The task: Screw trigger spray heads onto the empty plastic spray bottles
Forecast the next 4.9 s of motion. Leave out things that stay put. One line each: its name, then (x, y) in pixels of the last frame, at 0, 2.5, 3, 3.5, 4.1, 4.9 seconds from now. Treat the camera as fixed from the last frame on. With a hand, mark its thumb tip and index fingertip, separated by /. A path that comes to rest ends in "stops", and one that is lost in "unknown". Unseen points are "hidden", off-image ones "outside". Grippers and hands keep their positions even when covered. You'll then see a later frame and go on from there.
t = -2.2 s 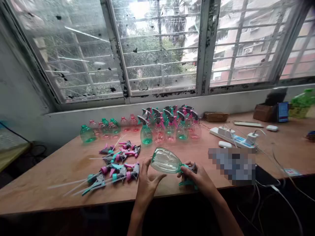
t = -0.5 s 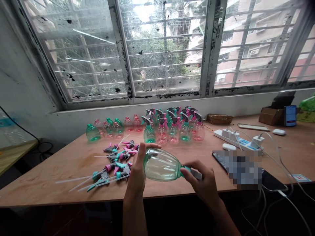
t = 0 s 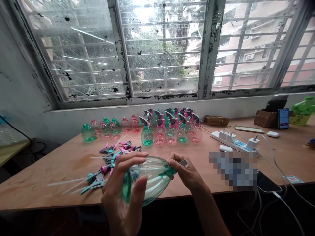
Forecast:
green plastic bottle: (148, 180) (147, 144) stops
teal and grey spray head: (177, 166) (147, 128) stops
pink plastic bottle: (116, 130) (116, 130) (116, 130) (113, 126) (131, 159) (152, 169)
pink and grey spray head: hidden (130, 176) (142, 179) (153, 184) (191, 181) (205, 172)
right hand: (168, 160)/(170, 169) (128, 198)/(124, 171) (139, 189)/(139, 177) (152, 196)/(148, 185) (190, 192)/(189, 187) (201, 178)/(202, 177)

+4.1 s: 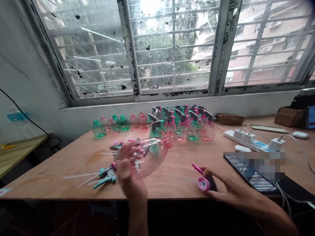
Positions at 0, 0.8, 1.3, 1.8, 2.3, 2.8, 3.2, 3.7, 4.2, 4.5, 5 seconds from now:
pink plastic bottle: (147, 156) (163, 167) (172, 172) (173, 169) (173, 165) (174, 164) (174, 163) (174, 161) stops
pink and grey spray head: (207, 182) (221, 173) (199, 172) (203, 173) (202, 170) (202, 170) stops
left hand: (129, 158)/(133, 143) (150, 161)/(149, 152) (160, 162)/(162, 158) (158, 158)/(161, 155) (176, 173)/(159, 152) (177, 175)/(161, 152) (177, 175)/(162, 153) (174, 171)/(163, 153) (172, 169)/(163, 154) (175, 171)/(164, 155) (174, 172)/(163, 156)
right hand: (206, 194)/(205, 188) (217, 178)/(217, 178) (196, 174)/(195, 175) (192, 176)/(191, 169) (193, 170)/(193, 168) (192, 170)/(193, 167) (194, 168)/(193, 166) stops

